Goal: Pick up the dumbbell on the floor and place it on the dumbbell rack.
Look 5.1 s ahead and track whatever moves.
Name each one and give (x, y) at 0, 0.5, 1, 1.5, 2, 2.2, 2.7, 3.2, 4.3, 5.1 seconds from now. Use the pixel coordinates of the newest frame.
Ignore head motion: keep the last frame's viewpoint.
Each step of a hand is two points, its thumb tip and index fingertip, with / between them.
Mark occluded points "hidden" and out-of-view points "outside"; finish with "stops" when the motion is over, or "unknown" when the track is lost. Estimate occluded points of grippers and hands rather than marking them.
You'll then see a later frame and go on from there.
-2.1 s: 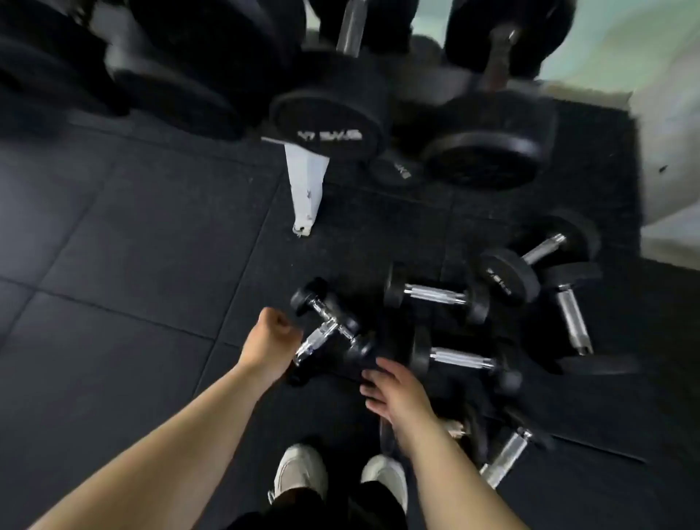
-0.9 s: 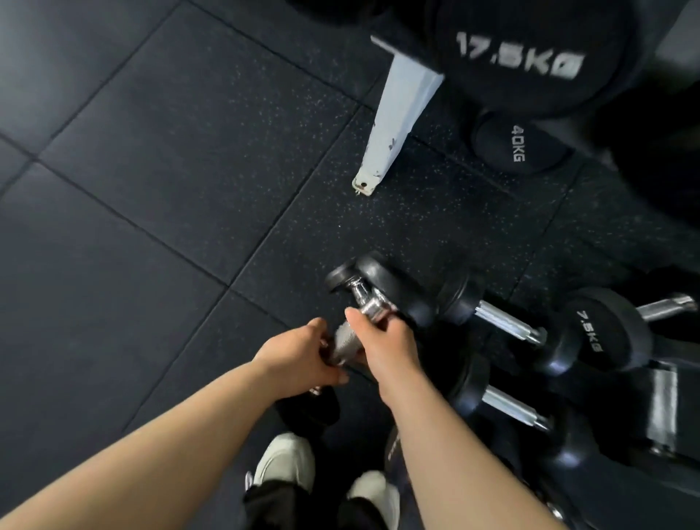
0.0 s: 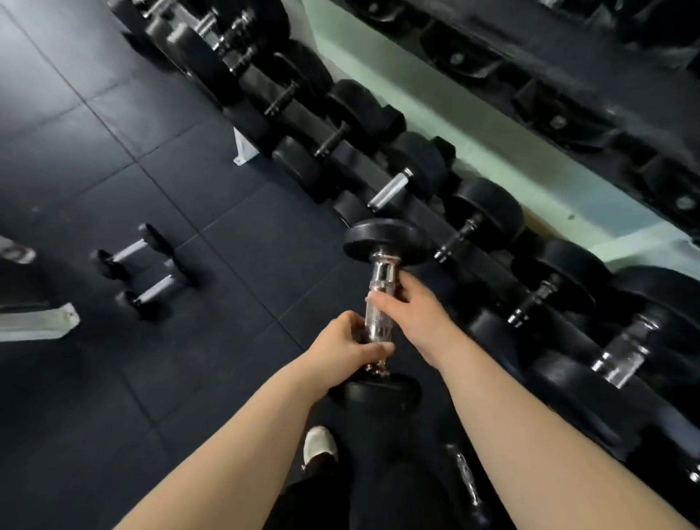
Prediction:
small black dumbbell with contoured chrome handle: (381, 314) (294, 23) outside outside outside outside outside outside hidden hidden
left hand: (396, 343)/(379, 329) (307, 31)/(295, 30) outside outside outside outside outside outside (296, 137)/(281, 131) (480, 463)/(486, 463)
right hand: (367, 291)/(367, 276) (280, 3)/outside outside outside outside outside outside outside (277, 208)/(267, 191) outside

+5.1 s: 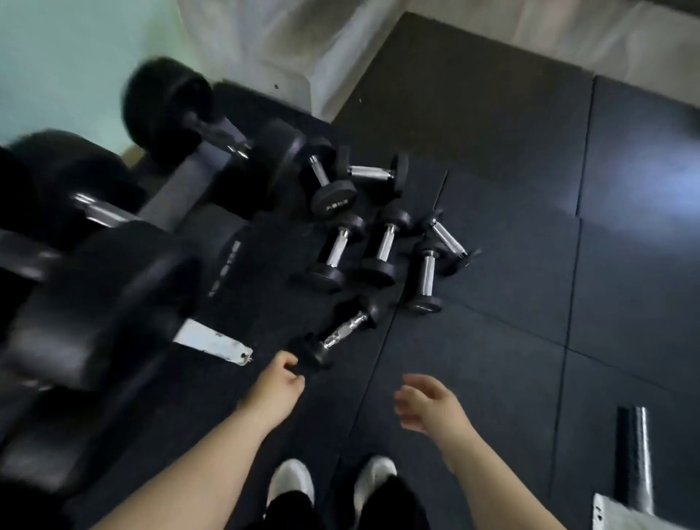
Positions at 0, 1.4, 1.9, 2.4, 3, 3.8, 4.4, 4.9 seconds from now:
small black dumbbell with contoured chrome handle: (345, 330) (342, 360) hidden hidden hidden hidden hidden hidden
left hand: (301, 376)/(299, 362) (352, 400)/(331, 377) outside unknown
right hand: (401, 392)/(398, 383) (332, 349)/(341, 329) unknown

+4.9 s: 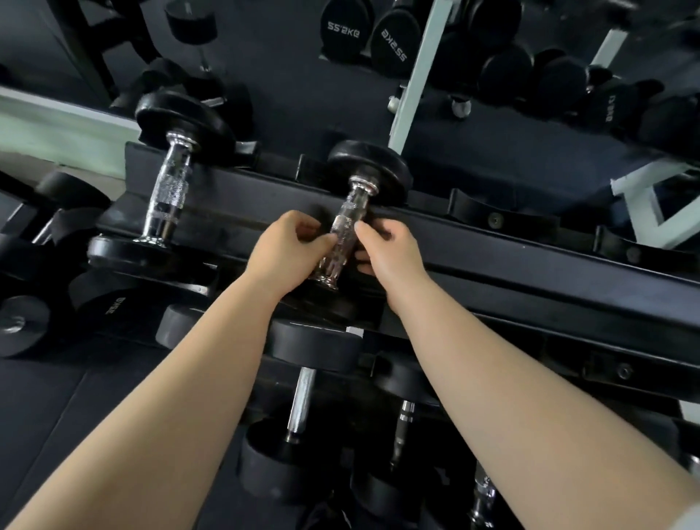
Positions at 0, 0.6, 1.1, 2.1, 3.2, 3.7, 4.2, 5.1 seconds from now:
left hand: (338, 229)/(320, 217) outside outside outside outside outside outside outside
right hand: (354, 223)/(363, 219) outside outside outside outside outside outside outside

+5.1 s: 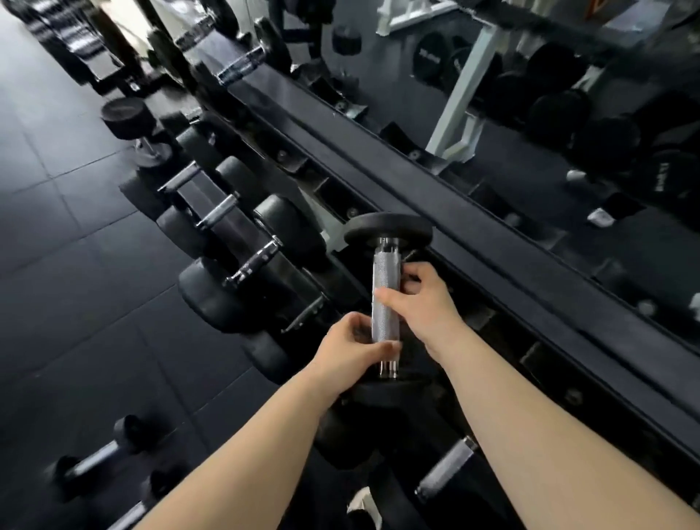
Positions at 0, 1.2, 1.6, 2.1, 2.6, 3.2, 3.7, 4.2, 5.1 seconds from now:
black dumbbell with thin heads and straight handle: (386, 306) (297, 105) stops
left hand: (408, 349)/(387, 332) (291, 118)/(296, 121) (293, 117)/(295, 121) (382, 158)/(383, 156) outside outside outside outside outside
right hand: (371, 289)/(385, 265) (291, 92)/(311, 96) (294, 91)/(315, 98) (403, 186)/(397, 173) outside unknown

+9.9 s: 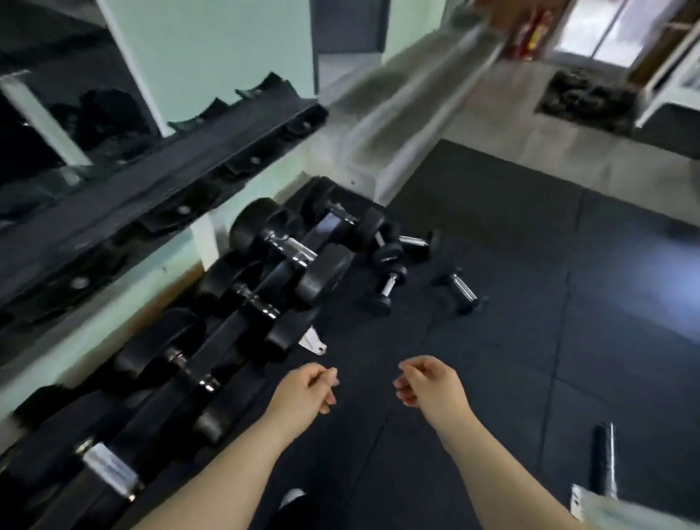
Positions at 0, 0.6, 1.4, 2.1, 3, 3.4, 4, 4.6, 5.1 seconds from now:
medium black dumbbell with straight chrome handle: (388, 285) (388, 285) (386, 288) (403, 294) (356, 145) (216, 222) outside outside outside
left hand: (333, 369)/(338, 387) (401, 251)/(408, 250) (389, 300)/(383, 298) (409, 307)/(397, 305) (372, 167)/(356, 164) (247, 236)/(222, 242) outside outside outside
right hand: (407, 371)/(396, 371) (467, 259)/(462, 256) (388, 286)/(390, 291) (398, 293)/(400, 291) (339, 152)/(330, 146) (191, 232)/(184, 224) outside outside outside

